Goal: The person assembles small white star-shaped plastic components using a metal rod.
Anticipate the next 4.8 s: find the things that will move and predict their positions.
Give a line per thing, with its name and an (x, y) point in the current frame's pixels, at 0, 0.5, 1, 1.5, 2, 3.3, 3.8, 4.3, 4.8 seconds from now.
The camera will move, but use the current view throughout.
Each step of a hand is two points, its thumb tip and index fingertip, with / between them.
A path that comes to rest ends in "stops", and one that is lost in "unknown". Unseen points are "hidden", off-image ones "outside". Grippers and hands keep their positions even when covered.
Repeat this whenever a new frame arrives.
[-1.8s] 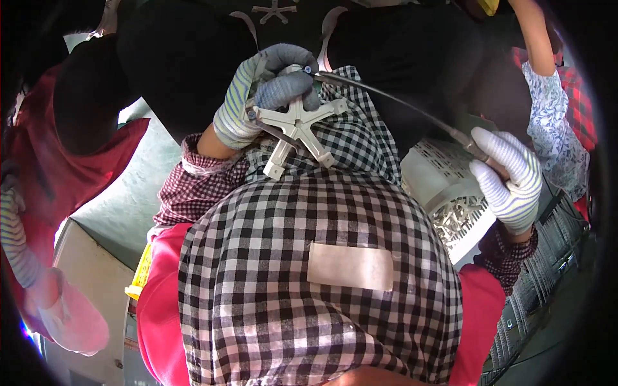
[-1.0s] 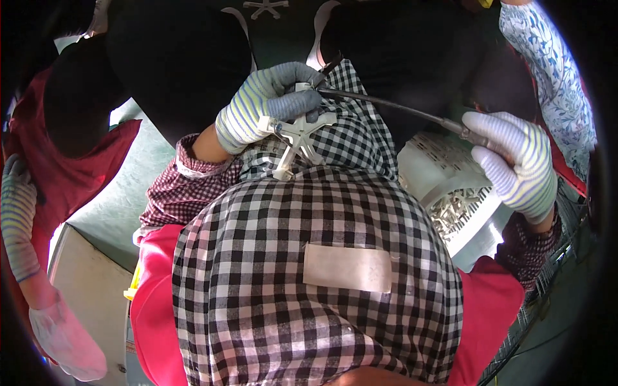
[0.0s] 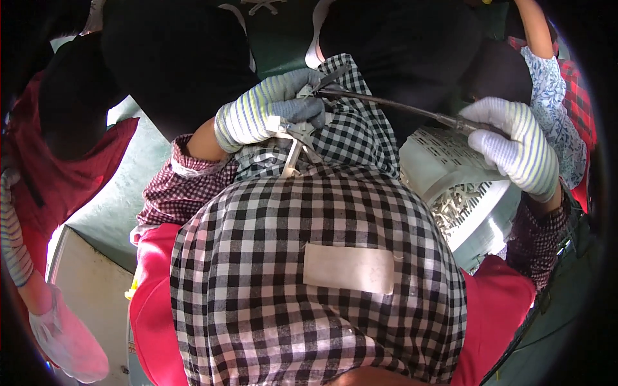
white five-armed star component: (300, 136) (298, 137) (295, 135) (292, 139) (290, 141) (336, 45) outside outside outside
long metal screwdriver: (430, 114) (424, 107) (416, 100) (410, 100) (408, 99) hidden hidden outside hidden
left hand: (317, 106)/(332, 89) (315, 105)/(328, 82) (319, 104)/(326, 73) (314, 116)/(325, 73) (312, 117)/(324, 77) (318, 19)/outside outside outside outside
right hand: (476, 146)/(467, 121) (469, 127)/(463, 100) (466, 125)/(452, 92) (473, 128)/(449, 92) (461, 118)/(445, 93) outside outside outside unknown

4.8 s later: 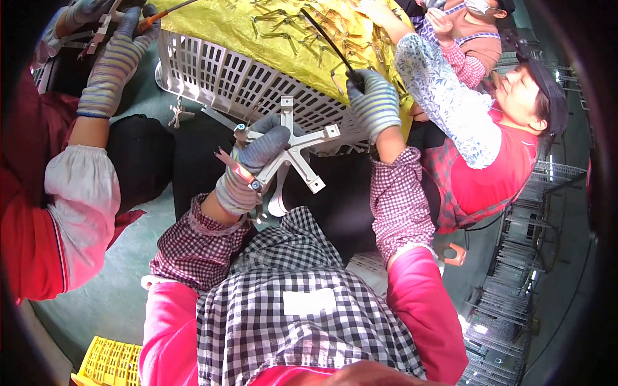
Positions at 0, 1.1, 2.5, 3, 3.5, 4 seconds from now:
white five-armed star component: (292, 147) (293, 135) (300, 167) (307, 181) (294, 188) (279, 205)
long metal screwdriver: (340, 55) (316, 70) (345, 95) (343, 108) (337, 115) hidden
bent metal spring clip: hidden hidden (326, 146) (335, 158) (325, 163) hidden
left hand: (283, 133)/(294, 130) (288, 120)/(298, 120) (313, 164)/(318, 131) (300, 191)/(315, 148) (312, 165)/(312, 155) (287, 183)/(286, 164)
right hand: (349, 84)/(349, 76) (336, 72)/(333, 68) (327, 137)/(318, 129) (329, 149)/(321, 142) (322, 155)/(316, 144) (327, 193)/(324, 172)

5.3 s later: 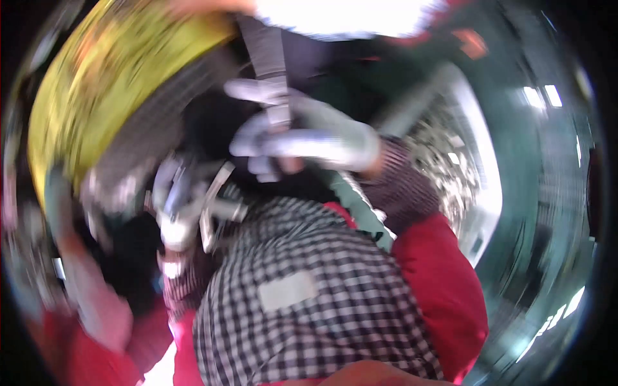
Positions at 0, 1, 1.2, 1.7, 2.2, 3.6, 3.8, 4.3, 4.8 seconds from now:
white five-armed star component: (209, 204) (196, 216) (198, 216) (220, 221) (224, 223) (214, 228) (220, 232) (217, 234) (223, 235)
long metal screwdriver: (272, 82) (229, 146) (228, 148) (235, 155) (247, 151) (243, 163) (254, 167) (254, 174) (237, 160)
bent metal spring clip: hidden (183, 185) (185, 185) (212, 185) (213, 185) hidden hidden hidden (207, 200)
left hand: (199, 195)/(191, 174) (183, 197)/(180, 187) (184, 197)/(182, 187) (214, 200)/(212, 184) (215, 197)/(218, 186) (207, 206)/(207, 190) (216, 207)/(216, 196) (212, 214)/(210, 204) (217, 212)/(220, 200)
right hand: (265, 148)/(237, 100) (269, 121)/(233, 116) (264, 125)/(233, 118) (262, 120)/(234, 120) (280, 124)/(242, 112) (276, 148)/(264, 141) (288, 157)/(265, 154) (285, 172)/(262, 171) (271, 135)/(231, 146)

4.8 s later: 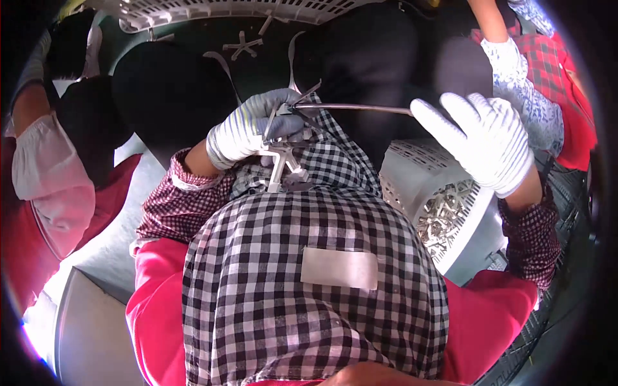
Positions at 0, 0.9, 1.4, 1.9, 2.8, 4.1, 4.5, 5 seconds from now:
white five-armed star component: (285, 152) (282, 158) (270, 113) (296, 108) (263, 68) (289, 112) (285, 124) (283, 116)
long metal screwdriver: (401, 111) (393, 127) (435, 12) outside outside (299, 11) (316, 15) (301, 11)
bent metal spring clip: (299, 100) (298, 112) (244, 57) (250, 74) (205, 72) hidden hidden hidden
left hand: (302, 123)/(312, 113) (298, 132)/(307, 123) (262, 78)/(274, 24) (299, 102)/(304, 104) (259, 56)/(277, 36) (286, 129)/(297, 66) (286, 95)/(300, 72) (290, 80)/(295, 59)
right hand: (452, 132)/(421, 101) (427, 140)/(406, 120) (412, 67)/(402, 54) (298, 25)/(306, 20) outside (308, 70)/(300, 63) (311, 84)/(302, 74) (301, 72)/(293, 63)

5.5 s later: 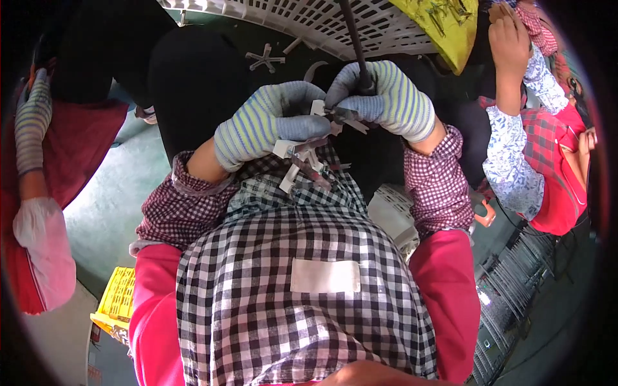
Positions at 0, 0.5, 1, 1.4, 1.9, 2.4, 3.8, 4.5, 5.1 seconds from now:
white five-armed star component: (304, 150) (311, 153) (314, 162) (302, 174) (304, 168) (303, 166) (290, 184) (287, 185) (290, 199)
long metal screwdriver: (358, 50) (346, 50) (362, 82) (383, 80) (378, 78) (387, 78) (427, 150) (399, 180) (401, 193)
bent metal spring clip: (345, 118) (345, 127) (345, 137) (345, 145) (345, 144) (342, 141) (315, 149) (305, 145) (313, 166)
left hand: (327, 125)/(329, 109) (336, 125)/(337, 112) (342, 135)/(343, 123) (321, 147)/(329, 119) (321, 138)/(324, 111) (321, 136)/(328, 110) (305, 150)/(311, 136) (297, 150)/(305, 138) (306, 167)/(311, 157)
right hand: (338, 111)/(330, 101) (340, 112)/(326, 86) (352, 127)/(345, 116) (341, 129)/(334, 112) (336, 127)/(327, 108) (336, 126)/(329, 106) (438, 204)/(446, 167) (441, 214)/(440, 189) (442, 223)/(438, 195)

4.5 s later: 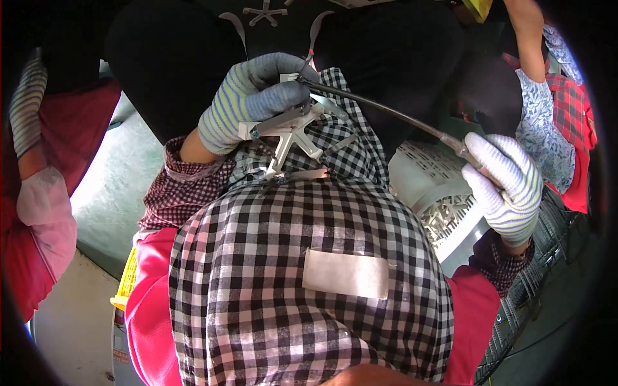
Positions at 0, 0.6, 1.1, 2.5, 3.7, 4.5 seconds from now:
white five-armed star component: (292, 131) (298, 149) (298, 148) (299, 151) (302, 109) (314, 16)
long metal screwdriver: (425, 127) (427, 143) (426, 128) (410, 118) outside hidden
bent metal spring clip: (311, 85) (323, 110) (321, 96) (309, 97) (287, 47) outside
left hand: (301, 90)/(311, 78) (314, 111)/(321, 102) (313, 107)/(325, 93) (321, 136)/(313, 91) (304, 71)/(317, 36) outside
right hand: (473, 171)/(473, 140) (475, 183)/(470, 148) (487, 172)/(467, 131) (455, 138)/(433, 111) (354, 56)/(345, 46) unknown

